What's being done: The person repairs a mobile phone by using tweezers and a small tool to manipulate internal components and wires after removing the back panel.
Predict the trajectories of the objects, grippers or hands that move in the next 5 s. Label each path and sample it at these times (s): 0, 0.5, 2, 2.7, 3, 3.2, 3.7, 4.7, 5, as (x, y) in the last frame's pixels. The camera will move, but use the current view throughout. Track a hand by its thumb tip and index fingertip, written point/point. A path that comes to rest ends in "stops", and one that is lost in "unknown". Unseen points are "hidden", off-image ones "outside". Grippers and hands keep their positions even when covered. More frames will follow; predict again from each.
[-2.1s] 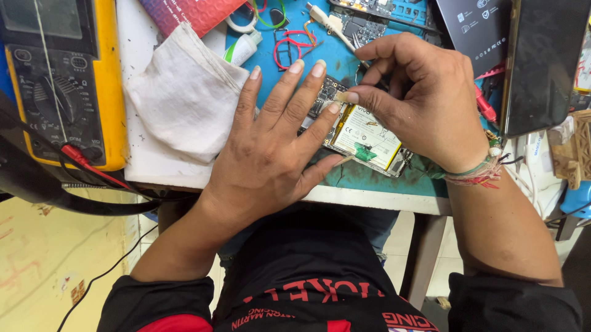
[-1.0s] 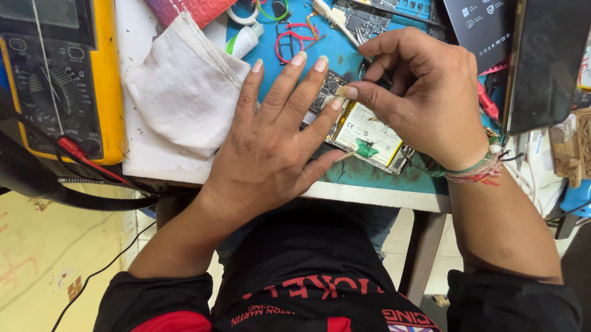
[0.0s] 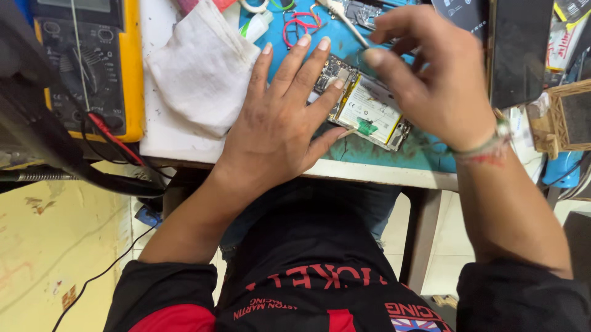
opened phone with exposed battery: (362, 104) (371, 107) (346, 119) (343, 113) (340, 105) (338, 103) (335, 102) (332, 102) (340, 111)
black Blue Horse replacement screen: (461, 15) (461, 15) hidden (389, 65) (382, 65) (376, 65) (373, 69) (373, 62) (379, 73)
left hand: (345, 133)/(337, 83) (352, 144)/(352, 76) (396, 172)/(401, 109) (381, 173)/(374, 146) (379, 168)/(379, 139) (378, 166)/(381, 135) (378, 166)/(387, 129) (383, 159)/(380, 132) (373, 177)/(378, 137)
right hand: (374, 56)/(381, 27) (413, 167)/(424, 166) (475, 51)/(465, 39) (419, 89)/(428, 44) (407, 89)/(425, 41) (402, 87)/(420, 40) (395, 89)/(416, 44) (398, 82)/(416, 44) (430, 90)/(446, 65)

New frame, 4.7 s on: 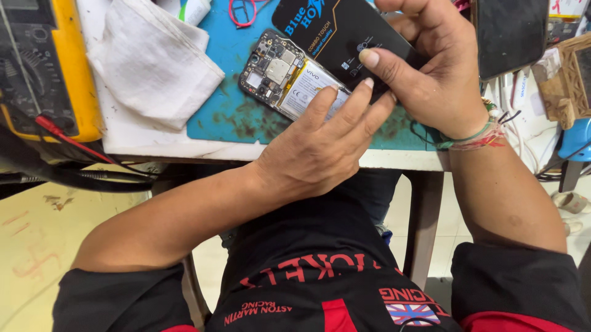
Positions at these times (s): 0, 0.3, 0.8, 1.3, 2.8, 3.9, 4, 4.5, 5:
opened phone with exposed battery: (303, 87) (310, 96) (317, 105) (317, 97) (318, 106) (333, 107) stops
black Blue Horse replacement screen: (344, 39) (347, 50) (347, 51) (347, 51) (352, 44) (345, 61) (350, 80) (362, 37) (363, 44)
left hand: (362, 144)/(356, 115) (352, 164)/(351, 121) (302, 134)/(271, 78) (296, 123)/(265, 71) (303, 139)/(266, 89) (310, 127)/(244, 31) (308, 110)/(276, 11) (329, 52)/(333, 27) (333, 56)/(331, 31)
right hand: (368, 58)/(383, 11) (402, 63)/(412, 32) (388, 150)/(383, 138) (379, 140)/(379, 128) (380, 99)/(413, 44) (401, 82)/(419, 72) (406, 96)/(426, 85) (443, 102)/(462, 92) (408, 121)/(409, 104)

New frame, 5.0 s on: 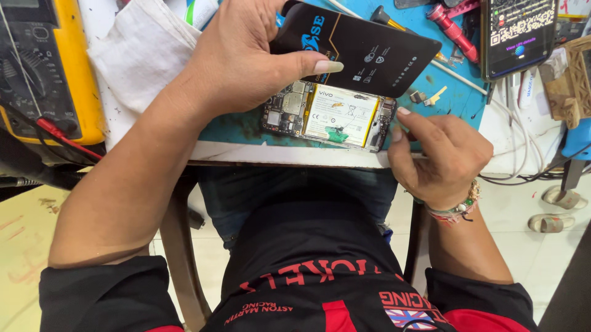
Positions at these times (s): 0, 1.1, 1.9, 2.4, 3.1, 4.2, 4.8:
opened phone with exposed battery: (330, 113) (325, 114) (323, 114) (324, 114) (327, 111) (323, 103) (323, 103)
left hand: (328, 64)/(326, 39) (326, 64)/(312, 54) (323, 59)/(313, 25) (321, 58)/(305, 36) (327, 54)/(313, 14) (321, 48)/outside (320, 50)/outside
right hand: (404, 127)/(405, 111) (392, 130)/(385, 103) (417, 131)/(413, 124) (412, 138)/(402, 134) (401, 132)/(398, 121) (393, 136)/(394, 125) (411, 127)/(407, 124)

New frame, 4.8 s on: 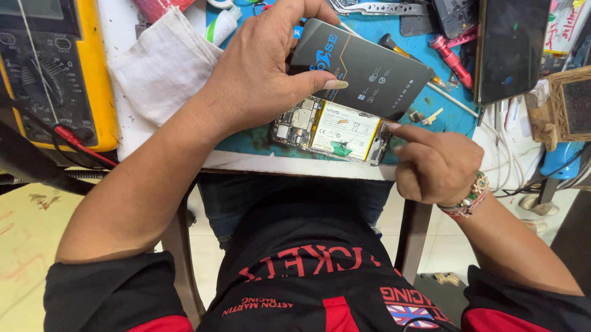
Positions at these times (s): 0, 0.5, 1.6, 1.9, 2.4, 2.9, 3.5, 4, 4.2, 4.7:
opened phone with exposed battery: (332, 129) (331, 129) (333, 134) (333, 139) (333, 141) (334, 146) (332, 149) (338, 139) stops
left hand: (333, 80)/(329, 25) (334, 82)/(326, 28) (337, 65)/(326, 3) (331, 63)/(316, 14) (291, 163)/(285, 146) (308, 184)/(297, 162) (303, 187)/(281, 164) (290, 85)/(282, 78) (277, 71)/(271, 77) (310, 168)/(322, 158)
right hand: (410, 152)/(407, 149) (411, 155)/(405, 154) (401, 159)/(396, 154) (413, 166)/(405, 165) (403, 167)/(398, 163) (379, 194)/(378, 193) (411, 154)/(421, 146) (371, 185)/(378, 184) (382, 187)/(389, 189) (368, 196)/(374, 181)

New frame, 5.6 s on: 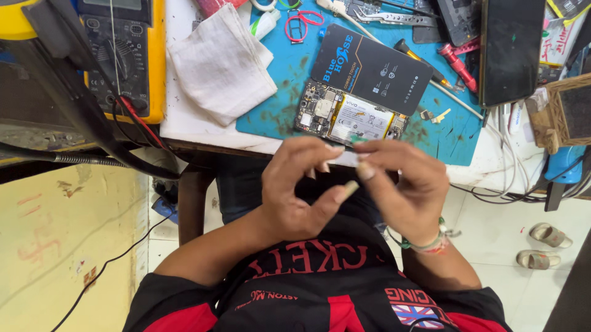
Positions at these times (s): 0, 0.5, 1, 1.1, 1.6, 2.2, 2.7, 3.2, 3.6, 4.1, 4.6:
small thin flex cable: (351, 151) (342, 168) (334, 168) (334, 168) (346, 144) (325, 134) (323, 133) (322, 136) (338, 142) stops
left hand: (346, 185)/(342, 155) (329, 172)/(329, 168) (321, 160)/(324, 163) (320, 160)/(324, 162) (310, 155)/(304, 128) (306, 139)/(307, 104) (303, 139)/(311, 101) (305, 138)/(308, 107) (312, 141)/(314, 113) (320, 150)/(317, 128) (317, 146)/(316, 132)
right hand: (365, 167)/(364, 161) (335, 184)/(350, 168) (336, 178)/(339, 169) (336, 177)/(338, 168) (345, 154)/(351, 145) (333, 133)/(335, 130) (331, 131)/(333, 127) (329, 133)/(331, 128) (359, 149)/(365, 136) (491, 123)/(498, 123) (456, 95)/(452, 77)

